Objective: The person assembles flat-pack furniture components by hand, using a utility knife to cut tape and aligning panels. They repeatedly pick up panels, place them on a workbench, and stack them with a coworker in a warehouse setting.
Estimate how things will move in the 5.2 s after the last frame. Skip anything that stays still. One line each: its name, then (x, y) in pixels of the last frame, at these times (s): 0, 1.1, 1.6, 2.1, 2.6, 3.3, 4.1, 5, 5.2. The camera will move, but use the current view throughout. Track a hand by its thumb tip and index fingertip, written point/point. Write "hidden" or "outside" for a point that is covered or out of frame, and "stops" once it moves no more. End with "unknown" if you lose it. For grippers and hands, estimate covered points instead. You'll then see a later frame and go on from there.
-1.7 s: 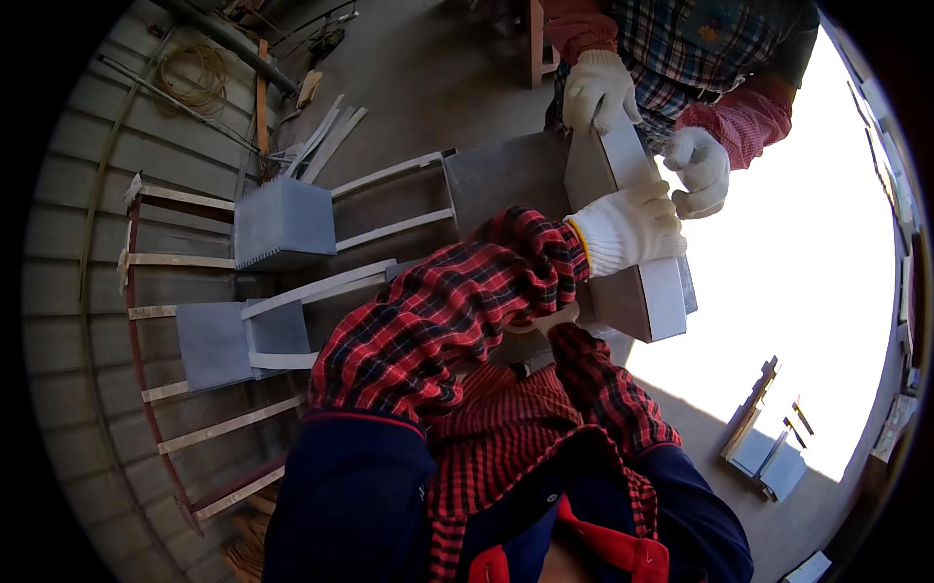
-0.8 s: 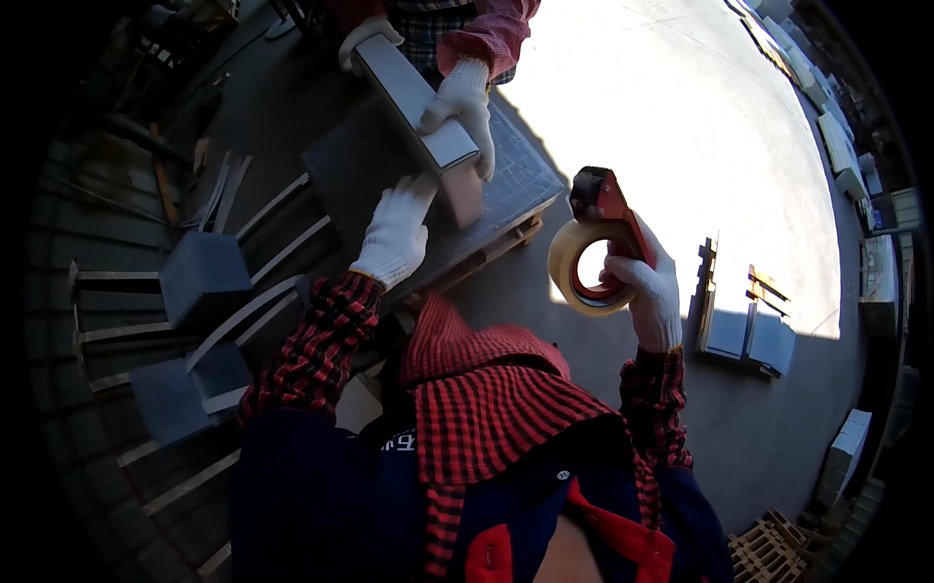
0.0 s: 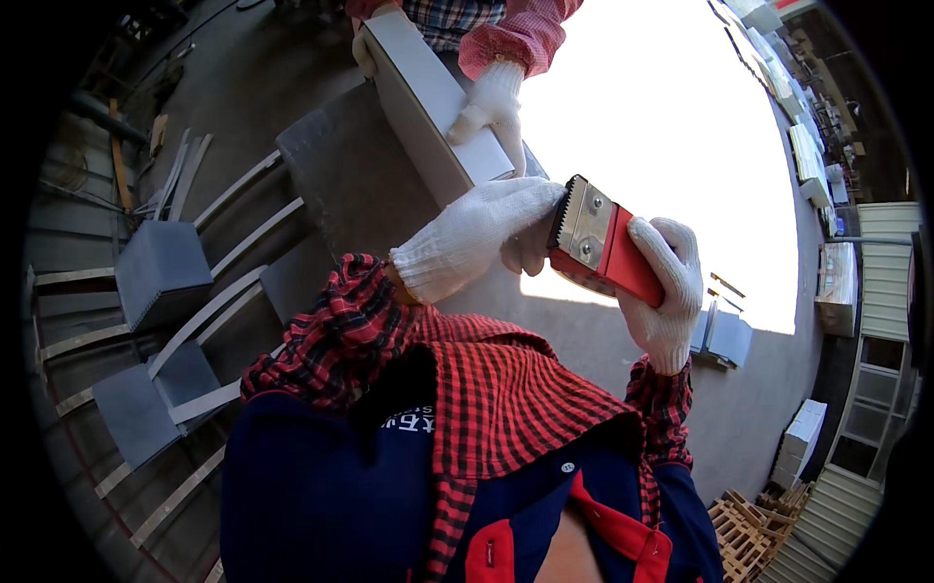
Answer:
white cardboard box: (430, 117) (430, 117) (430, 117) (430, 117) (455, 125) (460, 140) (465, 116) (506, 134) (504, 146)
red tape dispenser with tape roll: (601, 245) (436, 97) (424, 88) (437, 97) (535, 249) (509, 244) (388, 254) stops
left hand: (547, 184)/(565, 205) outside/(350, 15) (385, 84)/(388, 74) (379, 148)/(396, 116) (413, 109)/(471, 64) (510, 200)/(527, 156) (497, 186)/(528, 163) (456, 194)/(425, 202) (449, 191)/(426, 210)
right hand: (618, 273)/(631, 225) (454, 131)/(474, 76) (434, 119)/(452, 66) (448, 130)/(461, 77) (546, 299)/(557, 234) (522, 285)/(523, 254) (395, 239)/(398, 228) (571, 135)/(586, 107) (575, 137)/(574, 144)

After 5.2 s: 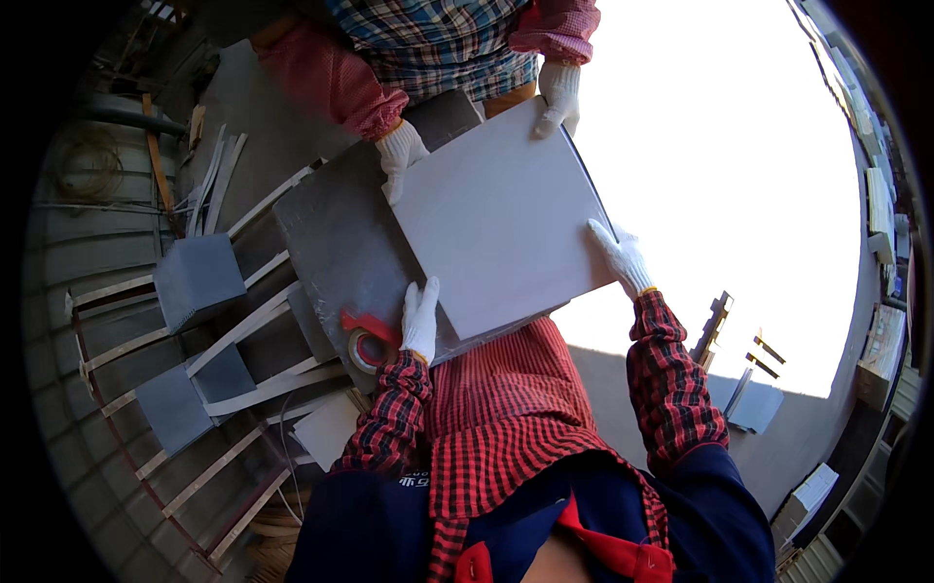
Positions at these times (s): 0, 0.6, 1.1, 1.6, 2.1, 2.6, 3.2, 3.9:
white cardboard box: (504, 222) (508, 222) (529, 246) (521, 269) (600, 317) (624, 475) (533, 567) (474, 527)
left hand: (429, 282)/(415, 284) (471, 278)/(466, 280) (506, 292)/(510, 287) (481, 338)/(492, 329) (587, 368)/(591, 355) (609, 496)/(612, 476) (525, 571)/(535, 559) (464, 542)/(468, 532)
right hand: (590, 225)/(595, 222) (586, 228)/(577, 237) (603, 204)/(600, 212) (574, 164)/(562, 156) (594, 212)/(581, 194) (676, 407)/(666, 397) (591, 536)/(602, 502) (515, 503)/(525, 488)

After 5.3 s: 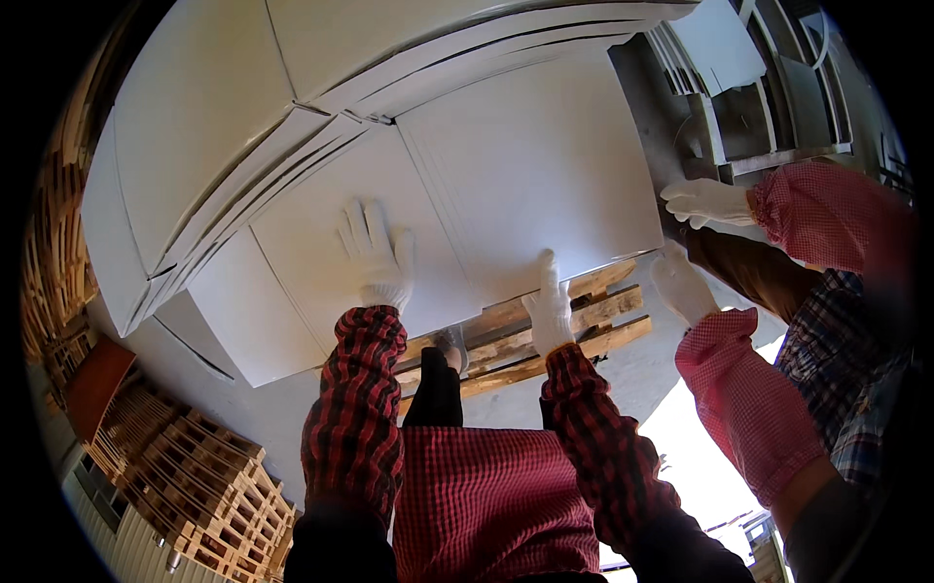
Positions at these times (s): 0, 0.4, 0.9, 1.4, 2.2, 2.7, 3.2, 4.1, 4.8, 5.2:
white cardboard box: (528, 175) (525, 150) stops
left hand: (403, 231)/(372, 202) (532, 351)/(522, 340) (664, 447)/(651, 438) (562, 400)/(541, 381) (807, 303)/(785, 289) (803, 254)/(790, 245) (889, 185)/(874, 175) (860, 107)/(845, 96) unknown
right hand: (545, 265)/(548, 254) (625, 439)/(621, 434) (681, 468)/(672, 452) (695, 450)/(689, 443) (840, 357)/(826, 344) (871, 289)/(860, 288) (849, 282)/(844, 285) (859, 295)/(854, 299) unknown

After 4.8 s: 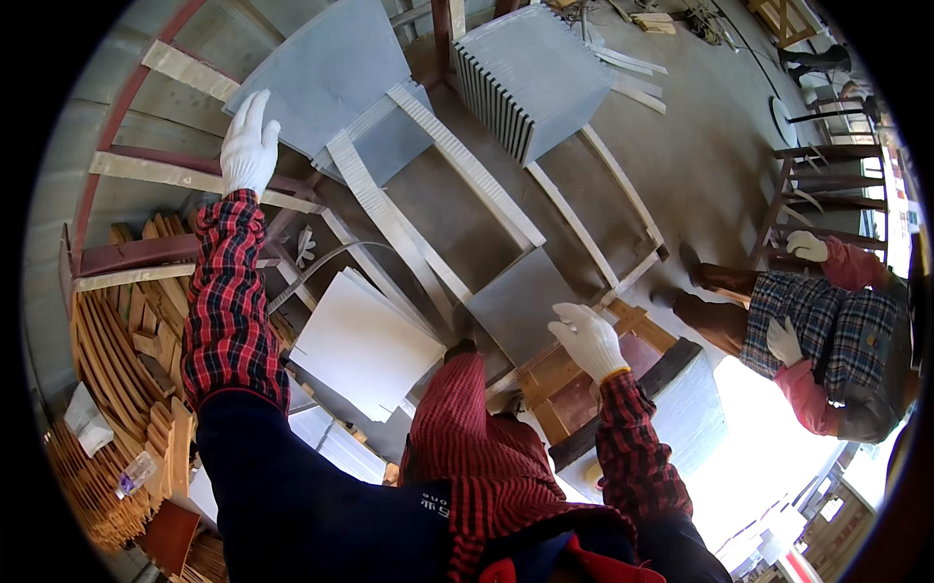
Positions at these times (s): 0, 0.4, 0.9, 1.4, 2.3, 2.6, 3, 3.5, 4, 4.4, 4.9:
red tape dispenser with tape roll: (611, 481) (611, 481) (611, 481) (611, 481) (611, 481) (611, 481) (611, 481) (611, 481) (611, 481) (611, 481) (614, 460)
gray square panel: (321, 76) (321, 76) (332, 78) (375, 97) (526, 343) (610, 440) (578, 457) (546, 478) (519, 495) (524, 487) (542, 474)
left hand: (271, 120)/(265, 89) (263, 87)/(265, 58) (270, 95)/(266, 58) (277, 71)/(262, 64) (314, 101)/(295, 83) (525, 360)/(544, 384) (554, 453)/(548, 430) (509, 497)/(502, 476) (478, 506)/(469, 488) (490, 487)/(480, 473) (522, 480)/(506, 464)
right hand: (557, 326)/(560, 311) (453, 202)/(460, 165) (313, 64)/(296, 36) (348, 88)/(341, 79) (563, 381)/(583, 374) (629, 504)/(626, 497) (617, 526)/(621, 510) (596, 523)/(604, 502) (564, 527)/(569, 510) (569, 519)/(570, 507) (611, 452)/(629, 439)

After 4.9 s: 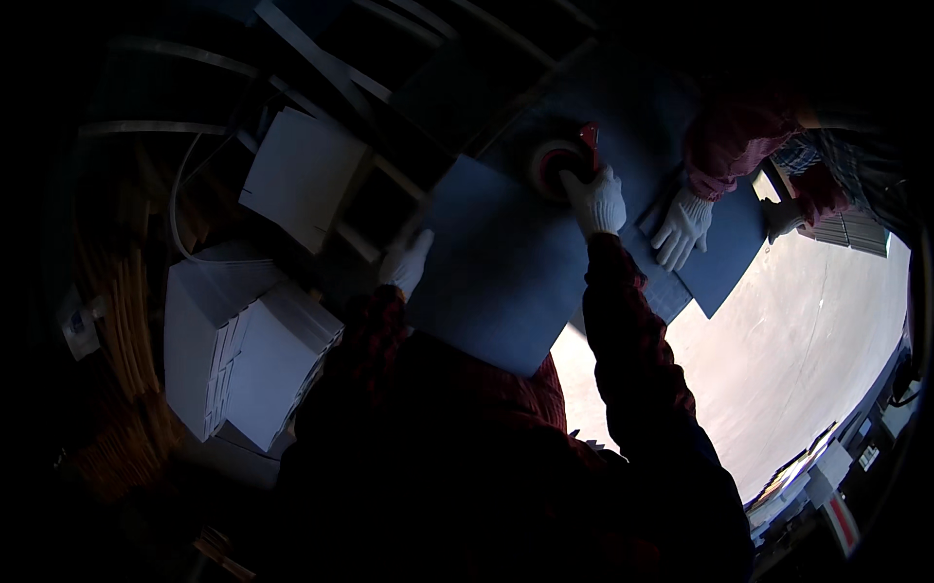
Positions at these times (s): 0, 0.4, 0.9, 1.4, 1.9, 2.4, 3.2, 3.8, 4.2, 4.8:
red tape dispenser with tape roll: (563, 165) (607, 92) (614, 100) stops
gray square panel: (496, 265) (524, 232) (523, 237) (529, 234) (524, 231) (522, 227) (518, 232) (520, 236) (522, 231) (554, 282)
left hand: (430, 228)/(420, 226) (464, 190)/(451, 193) (442, 202)/(440, 221) (432, 264)/(459, 241) (421, 239)/(463, 248) (422, 243)/(450, 247) (417, 246)/(434, 256) (427, 240)/(446, 257) (431, 221)/(416, 209) (459, 185)/(473, 169)
right hand: (566, 172)/(600, 170) (621, 92)/(649, 81) (543, 199)/(555, 160) (458, 179)/(468, 141) (499, 302)/(502, 271) (527, 240)/(552, 205) (546, 227)/(576, 206) (560, 330)/(579, 319) (564, 306)/(550, 302) (651, 356)/(643, 326)

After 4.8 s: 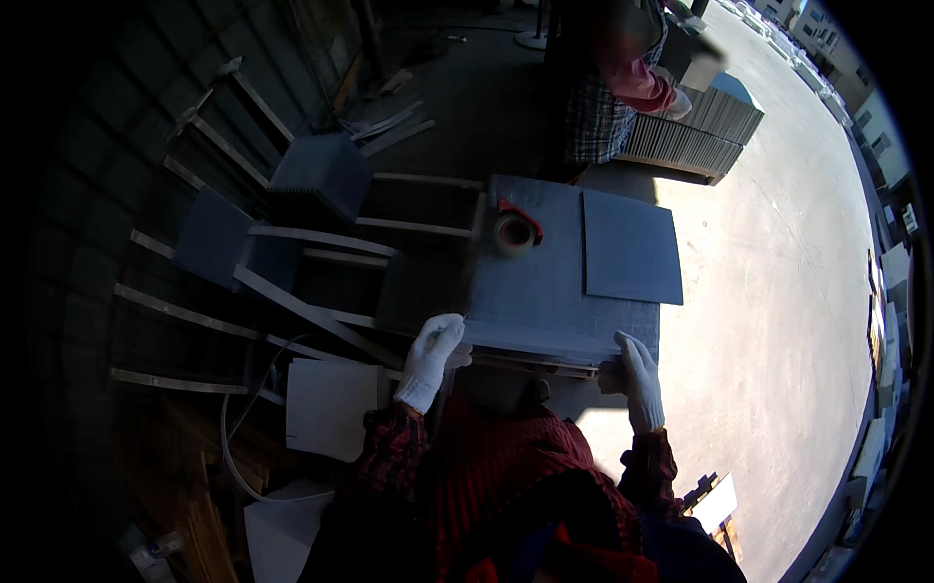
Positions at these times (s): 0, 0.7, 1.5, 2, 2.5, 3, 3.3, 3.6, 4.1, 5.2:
gray square panel: (540, 347) (527, 314) (528, 291) (533, 301) (531, 302) (536, 313) (534, 316) (549, 311) (552, 309) (527, 308)
left hand: (455, 324)/(458, 317) (458, 254)/(463, 268) (457, 246)/(465, 248) (454, 253)/(461, 262) (464, 258)/(466, 264) (460, 266)/(453, 277) (465, 268)/(459, 273) (474, 283)/(471, 269) (482, 275)/(478, 270) (438, 268)/(449, 272)
right hand: (629, 341)/(618, 336) (622, 275)/(635, 265) (548, 253)/(548, 227) (552, 254)/(548, 228) (559, 262)/(555, 235) (554, 271)/(557, 256) (554, 275)/(558, 261) (608, 260)/(613, 256) (644, 262)/(632, 260) (617, 280)/(600, 271)

